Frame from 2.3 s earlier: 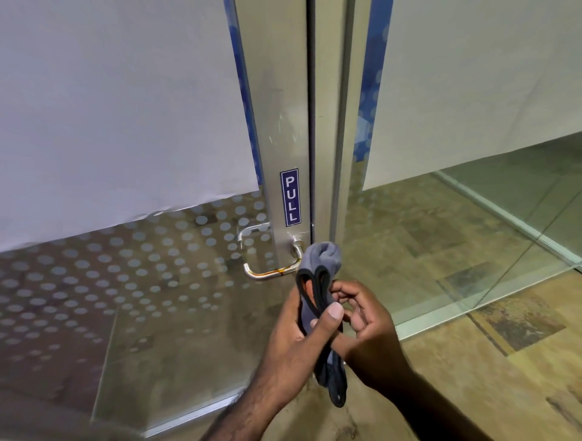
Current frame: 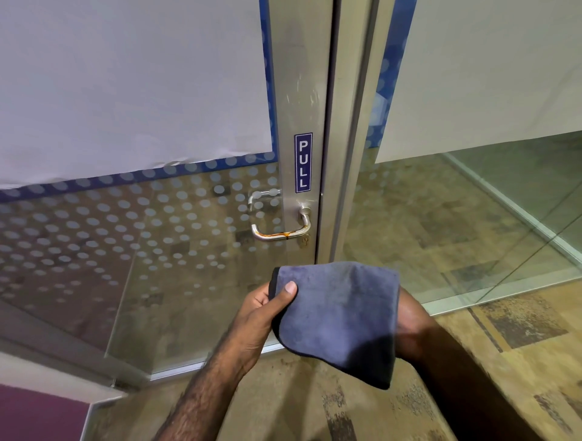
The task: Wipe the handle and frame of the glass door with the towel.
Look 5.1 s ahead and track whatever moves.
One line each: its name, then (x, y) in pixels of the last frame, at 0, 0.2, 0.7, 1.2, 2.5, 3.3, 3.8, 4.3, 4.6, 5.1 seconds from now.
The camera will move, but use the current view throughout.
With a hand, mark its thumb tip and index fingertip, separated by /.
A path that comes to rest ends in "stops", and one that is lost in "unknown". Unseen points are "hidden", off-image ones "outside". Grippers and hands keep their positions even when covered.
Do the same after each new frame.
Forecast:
blue-grey towel with black trim: (336, 316) (320, 317) (305, 300) (300, 301) (311, 285) (336, 269) (335, 222) (301, 228) (285, 228) (267, 234)
left hand: (297, 279)/(304, 278) (285, 277)/(290, 276) (273, 285)/(253, 270) (266, 310)/(260, 270) (297, 314)/(298, 292) (236, 232)/(224, 197) (225, 227)/(224, 200) stops
right hand: (362, 286)/(354, 286) (355, 288)/(330, 290) (340, 310)/(352, 270) (341, 308)/(334, 274) (307, 285)/(312, 286) (349, 254)/(348, 249) (337, 221)/(341, 222) (313, 244)/(304, 217) (299, 242)/(290, 219) (270, 235)/(273, 224)

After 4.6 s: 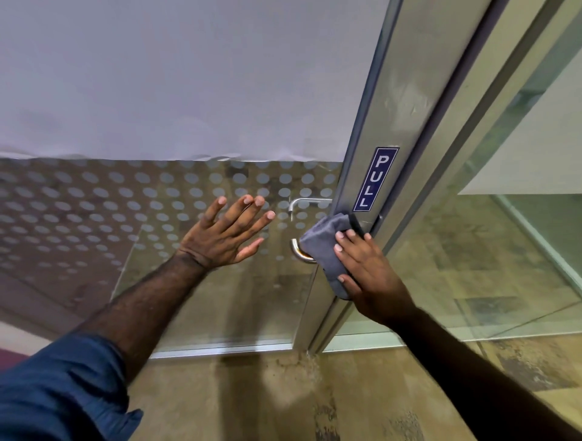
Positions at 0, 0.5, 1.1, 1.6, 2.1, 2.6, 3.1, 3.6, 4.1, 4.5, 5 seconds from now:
blue-grey towel with black trim: (330, 250) (311, 256) (311, 278) (326, 253) (326, 249) (303, 251) (311, 250) (319, 252) (302, 244) (305, 250) (323, 253)
right hand: (344, 269)/(339, 241) (316, 259)/(320, 244) (309, 243)/(321, 255) (360, 265)/(339, 248) (341, 277)/(337, 253) (326, 272)/(311, 255) (318, 252)/(316, 251) (327, 271)/(328, 245) (319, 269)/(307, 245) (312, 265)/(316, 240) (321, 265)/(325, 245)

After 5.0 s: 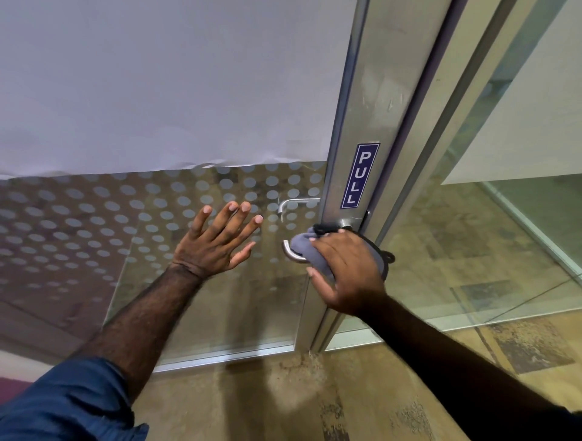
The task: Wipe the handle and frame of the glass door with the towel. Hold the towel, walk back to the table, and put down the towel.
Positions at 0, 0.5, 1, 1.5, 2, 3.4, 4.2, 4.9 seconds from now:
blue-grey towel with black trim: (315, 252) (318, 252) (309, 247) (307, 281) (312, 251) (411, 310) (451, 330) outside
left hand: (251, 237)/(253, 210) (251, 238)/(254, 211) (251, 238)/(253, 210) (250, 238)/(253, 210) (250, 238)/(253, 210) (396, 265)/(375, 258) (441, 284)/(452, 292) (487, 407)/(510, 404)
right hand: (314, 264)/(316, 243) (329, 263)/(322, 240) (319, 255)/(313, 238) (292, 236)/(307, 252) (327, 282)/(311, 264) (407, 305)/(416, 270) (437, 331)/(485, 302) (454, 439)/(485, 418)

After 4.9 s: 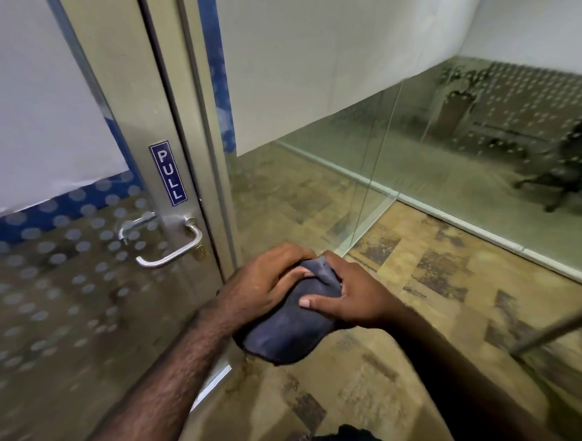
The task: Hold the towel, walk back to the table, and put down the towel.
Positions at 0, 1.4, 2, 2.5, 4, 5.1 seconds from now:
blue-grey towel with black trim: (293, 318) outside outside outside outside outside
left hand: (305, 266)/(314, 256) outside outside outside outside outside
right hand: (301, 296)/(313, 275) outside outside outside outside outside

